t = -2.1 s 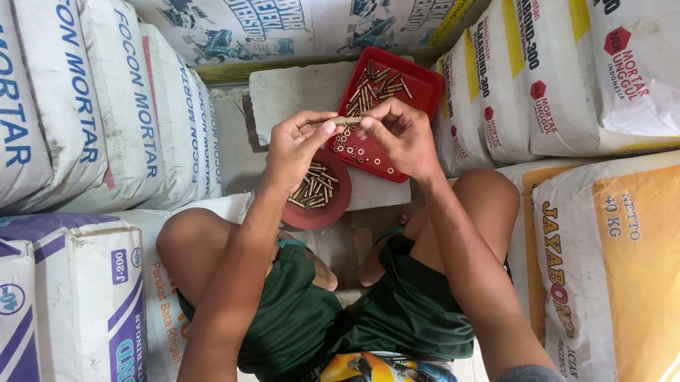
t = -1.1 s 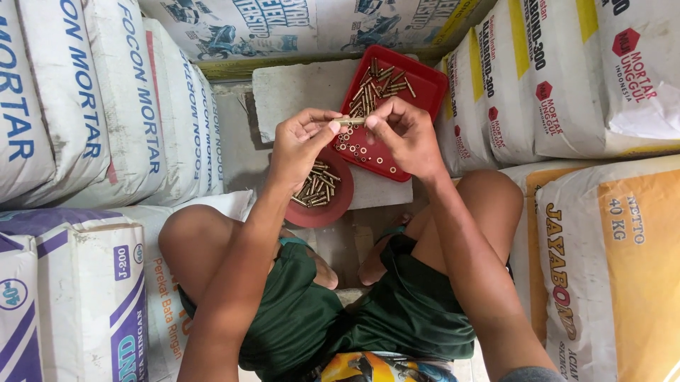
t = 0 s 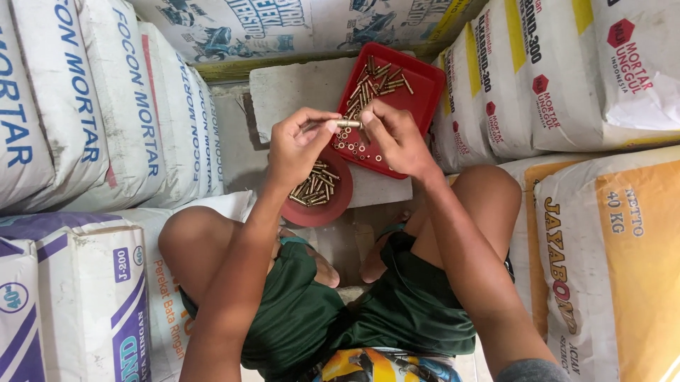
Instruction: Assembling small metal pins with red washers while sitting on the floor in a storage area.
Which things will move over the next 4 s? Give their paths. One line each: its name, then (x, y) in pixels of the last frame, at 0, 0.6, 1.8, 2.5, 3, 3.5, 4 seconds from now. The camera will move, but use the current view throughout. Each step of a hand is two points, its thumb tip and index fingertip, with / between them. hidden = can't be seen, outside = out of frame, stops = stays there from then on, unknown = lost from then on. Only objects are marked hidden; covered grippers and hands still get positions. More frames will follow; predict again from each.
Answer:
brass anchor pin: (348, 123) (353, 126) (336, 134) hidden hidden hidden hidden
left hand: (333, 127)/(336, 119) (344, 131)/(347, 121) (325, 142)/(328, 134) (330, 150)/(325, 137) (355, 131)/(356, 127) (354, 135)/(353, 127) (356, 146)/(352, 133)
right hand: (367, 115)/(365, 138) (367, 116)/(368, 147) (350, 126)/(349, 140) (363, 105)/(368, 101) (413, 106)/(410, 107) (367, 114)/(362, 91) (379, 92)/(379, 56)

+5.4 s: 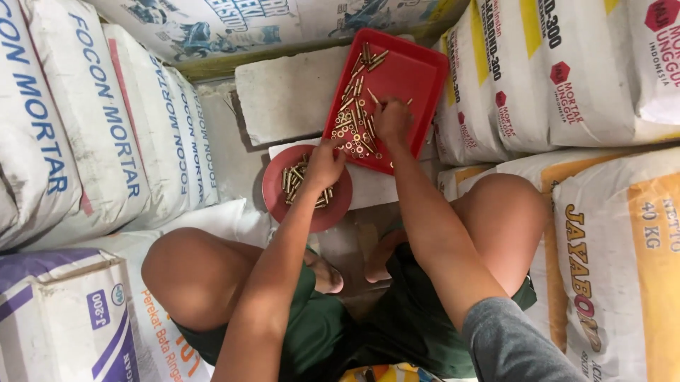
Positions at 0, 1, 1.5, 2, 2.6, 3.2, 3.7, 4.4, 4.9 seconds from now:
brass anchor pin: hidden (329, 129) (330, 131) (330, 136) (329, 141) stops
left hand: (343, 153)/(347, 144) (311, 136)/(318, 122) (335, 146)/(336, 128) (330, 151)/(330, 153) (324, 150)/(322, 154) stops
right hand: (380, 105)/(381, 105) (343, 131)/(349, 113) (334, 125)/(336, 107) (363, 157)/(358, 151) (365, 152)/(361, 145) (353, 159)/(351, 150) (357, 158)/(361, 151) (357, 153)/(359, 150) (358, 138)/(353, 138)

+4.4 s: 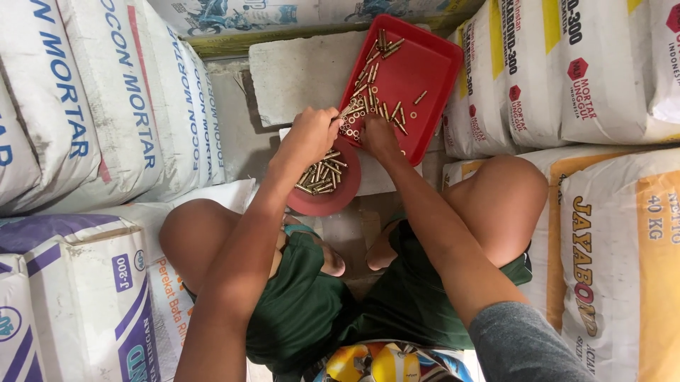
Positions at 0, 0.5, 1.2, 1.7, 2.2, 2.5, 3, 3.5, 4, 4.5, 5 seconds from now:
brass anchor pin: (344, 111) (344, 113) (346, 111) (345, 110) (343, 101) (335, 112) (341, 129) (345, 131) (346, 132) (343, 129) (341, 129)
small metal washer: hidden hidden hidden hidden (359, 80) (364, 95) (354, 125) (353, 125) (353, 127) (347, 122) (345, 122)
left hand: (339, 124)/(337, 124) (337, 122)/(335, 125) (339, 121)/(338, 121) (338, 122)/(337, 124) (334, 116)/(335, 118) (329, 132)/(332, 131) (339, 146)/(341, 134) (342, 144)/(343, 131) (345, 146)/(345, 134) stops
right hand: (365, 131)/(366, 129) (367, 115)/(362, 115) (356, 135)/(358, 129) (354, 133)/(357, 129) (363, 81)/(358, 83) (369, 100)/(370, 105) (360, 124)/(355, 129) (358, 124)/(358, 129) (358, 126)/(357, 127) (383, 110)/(368, 98) (377, 113)/(374, 85)

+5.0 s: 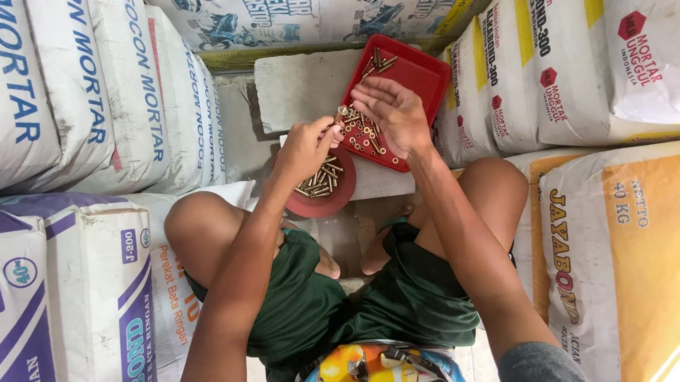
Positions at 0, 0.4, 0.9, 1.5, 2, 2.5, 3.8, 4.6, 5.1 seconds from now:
left hand: (338, 131)/(341, 127) (342, 135)/(343, 131) (343, 137)/(348, 126) (341, 134)/(345, 138) (333, 124)/(337, 116) (328, 120)/(333, 108) (329, 124)/(335, 111) (332, 125)/(339, 113) (327, 116)/(337, 102)
right hand: (371, 104)/(369, 79) (361, 105)/(375, 56) (352, 109)/(379, 60) (351, 110)/(354, 75) (351, 111)/(337, 94) (348, 114)/(344, 99) (368, 102)/(357, 119) (358, 110)/(362, 128) (352, 122)/(351, 108)

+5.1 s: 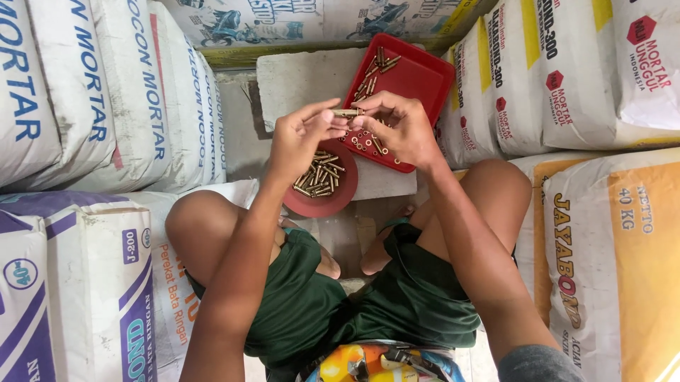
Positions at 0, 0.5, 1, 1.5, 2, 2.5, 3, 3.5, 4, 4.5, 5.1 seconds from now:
left hand: (331, 116)/(340, 102) (328, 116)/(338, 115) (328, 113)/(339, 109) (331, 117)/(337, 109) (322, 109)/(329, 140) (339, 117)/(337, 140) (339, 120)/(337, 114) (338, 120)/(341, 116) (329, 115)/(335, 111) (330, 120)/(336, 116) (331, 130)/(332, 121)
right hand: (355, 122)/(354, 108) (356, 124)/(354, 112) (358, 123)/(358, 108) (355, 120)/(356, 120) (352, 129)/(355, 121) (358, 113)/(365, 135) (359, 114)/(362, 132) (356, 108)/(355, 127) (355, 119)/(355, 108) (356, 120)/(354, 115) (352, 116)/(355, 135)

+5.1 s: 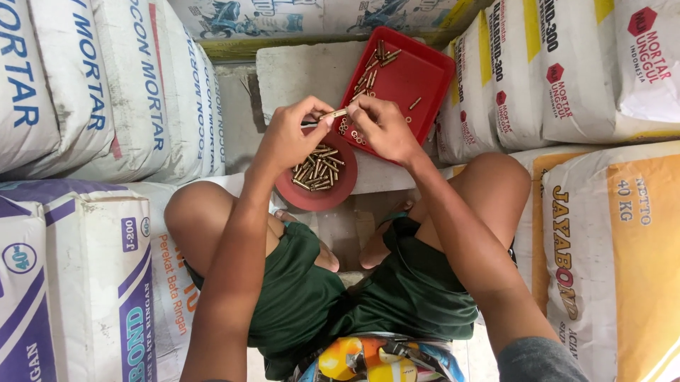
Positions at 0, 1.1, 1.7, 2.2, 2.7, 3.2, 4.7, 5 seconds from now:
brass anchor pin: hidden hidden hidden hidden (338, 80) (330, 108) (338, 98) (338, 98)
left hand: (330, 123)/(331, 114) (358, 121)/(354, 119) (360, 131)/(360, 133) (362, 127)/(365, 124) (340, 78)/(340, 74) (330, 107)/(331, 105) (341, 105)/(342, 96) (338, 106)/(343, 119)
right hand: (351, 109)/(354, 128) (377, 128)/(379, 122) (370, 132)/(375, 130) (378, 130)/(380, 129) (345, 96)/(340, 75) (336, 128)/(333, 89) (347, 91)/(342, 88) (349, 70)/(347, 89)

